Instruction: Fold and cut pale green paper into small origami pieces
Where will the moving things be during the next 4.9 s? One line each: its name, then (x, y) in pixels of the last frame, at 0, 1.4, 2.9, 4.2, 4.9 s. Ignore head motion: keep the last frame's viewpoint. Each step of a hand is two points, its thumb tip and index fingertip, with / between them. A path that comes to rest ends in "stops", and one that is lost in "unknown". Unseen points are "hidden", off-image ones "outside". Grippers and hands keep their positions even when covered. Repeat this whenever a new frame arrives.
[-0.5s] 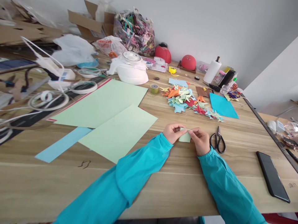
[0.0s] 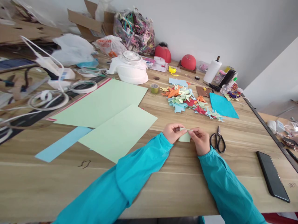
small folded pale green paper: (185, 136) (184, 137) (189, 133) (190, 131) (187, 132)
left hand: (189, 131)/(185, 131) (189, 130)/(184, 132) (190, 131)/(185, 135) (189, 132)/(183, 138) (189, 131)/(185, 133)
right hand: (189, 132)/(190, 132) (190, 131)/(190, 134) (194, 129)/(196, 132) (196, 127)/(198, 131) (193, 129)/(194, 132)

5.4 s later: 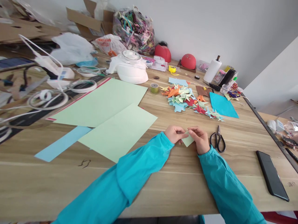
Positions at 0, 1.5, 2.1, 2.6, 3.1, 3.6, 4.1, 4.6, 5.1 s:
small folded pale green paper: (188, 139) (193, 136) (181, 136) (180, 132) (182, 136) (181, 134) (180, 131) (185, 142) (186, 142)
left hand: (192, 135)/(187, 137) (185, 133)/(184, 137) (188, 129)/(186, 132) (185, 125)/(183, 128) (188, 128)/(186, 131) (186, 125)/(183, 129) (184, 122)/(182, 126) (188, 133)/(187, 137) (188, 134)/(185, 138)
right hand: (190, 131)/(189, 131) (196, 126)/(197, 131) (185, 134)/(186, 138) (187, 137)/(189, 145) (187, 135)/(188, 142) (188, 135)/(186, 141) (185, 132)/(186, 135) (187, 133)/(189, 138) (188, 130)/(190, 137)

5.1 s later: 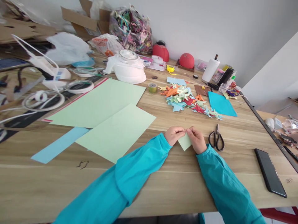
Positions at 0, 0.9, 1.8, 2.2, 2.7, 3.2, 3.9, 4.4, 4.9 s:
small folded pale green paper: (185, 141) (193, 133) (181, 134) (179, 130) (182, 137) (191, 136) (187, 140) (182, 136) (180, 132)
left hand: (186, 133)/(183, 138) (183, 130)/(181, 135) (185, 126)/(182, 132) (183, 123)/(180, 128) (185, 130)/(184, 132) (187, 132)/(184, 136) (188, 132)/(185, 136) (183, 126)/(182, 131) (181, 123)/(180, 127)
right hand: (187, 129)/(189, 136) (196, 123)/(197, 129) (186, 133)/(187, 137) (185, 131)/(184, 135) (187, 129)/(187, 133) (193, 126)/(193, 130) (187, 131)/(188, 134) (187, 133)/(188, 136) (188, 134)/(189, 138)

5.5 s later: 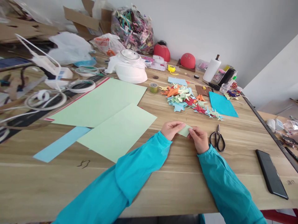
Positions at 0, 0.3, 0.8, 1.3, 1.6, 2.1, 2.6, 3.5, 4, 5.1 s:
small folded pale green paper: (185, 131) (185, 131) (184, 133) (186, 128) (188, 126) (187, 128) (186, 128) (186, 125) (181, 124) (186, 122)
left hand: (186, 124)/(186, 126) (186, 125)/(186, 127) (187, 125)/(187, 128) (190, 130)/(187, 130) (187, 124)/(187, 127) (188, 127)/(186, 123) (185, 123)/(186, 124) (188, 130)/(187, 121) (182, 123)/(180, 119) (185, 125)/(186, 123)
right hand: (189, 130)/(187, 132) (189, 130)/(186, 132) (189, 129)/(186, 134) (192, 128)/(188, 131) (194, 127)/(191, 131) (190, 130)/(187, 130) (188, 131)/(189, 125) (189, 132)/(193, 129) (186, 134)/(184, 129) (189, 134)/(188, 127)

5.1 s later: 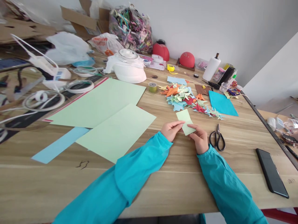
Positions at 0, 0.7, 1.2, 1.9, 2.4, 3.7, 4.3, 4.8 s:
left hand: (185, 124)/(186, 122) (187, 127)/(187, 125) (189, 130)/(186, 126) (188, 130)/(186, 127) (187, 130)/(185, 127) (187, 128)/(187, 124) (188, 130)/(189, 127) (189, 131)/(188, 127)

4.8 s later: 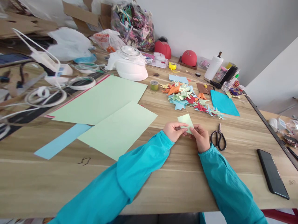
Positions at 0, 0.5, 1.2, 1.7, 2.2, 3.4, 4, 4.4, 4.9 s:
left hand: (190, 130)/(189, 126) (189, 129)/(189, 125) (190, 131)/(187, 118) (187, 130)/(186, 117) (187, 128)/(184, 115) (188, 128)/(184, 117) (190, 128)/(186, 118) (189, 127)/(180, 114) (190, 130)/(185, 128)
right hand: (190, 128)/(190, 129) (188, 129)/(188, 135) (188, 129)/(188, 135) (187, 129)/(186, 135) (187, 129)/(193, 138) (188, 129)/(188, 137) (188, 130)/(187, 133) (186, 131)/(186, 134) (188, 134)/(189, 138)

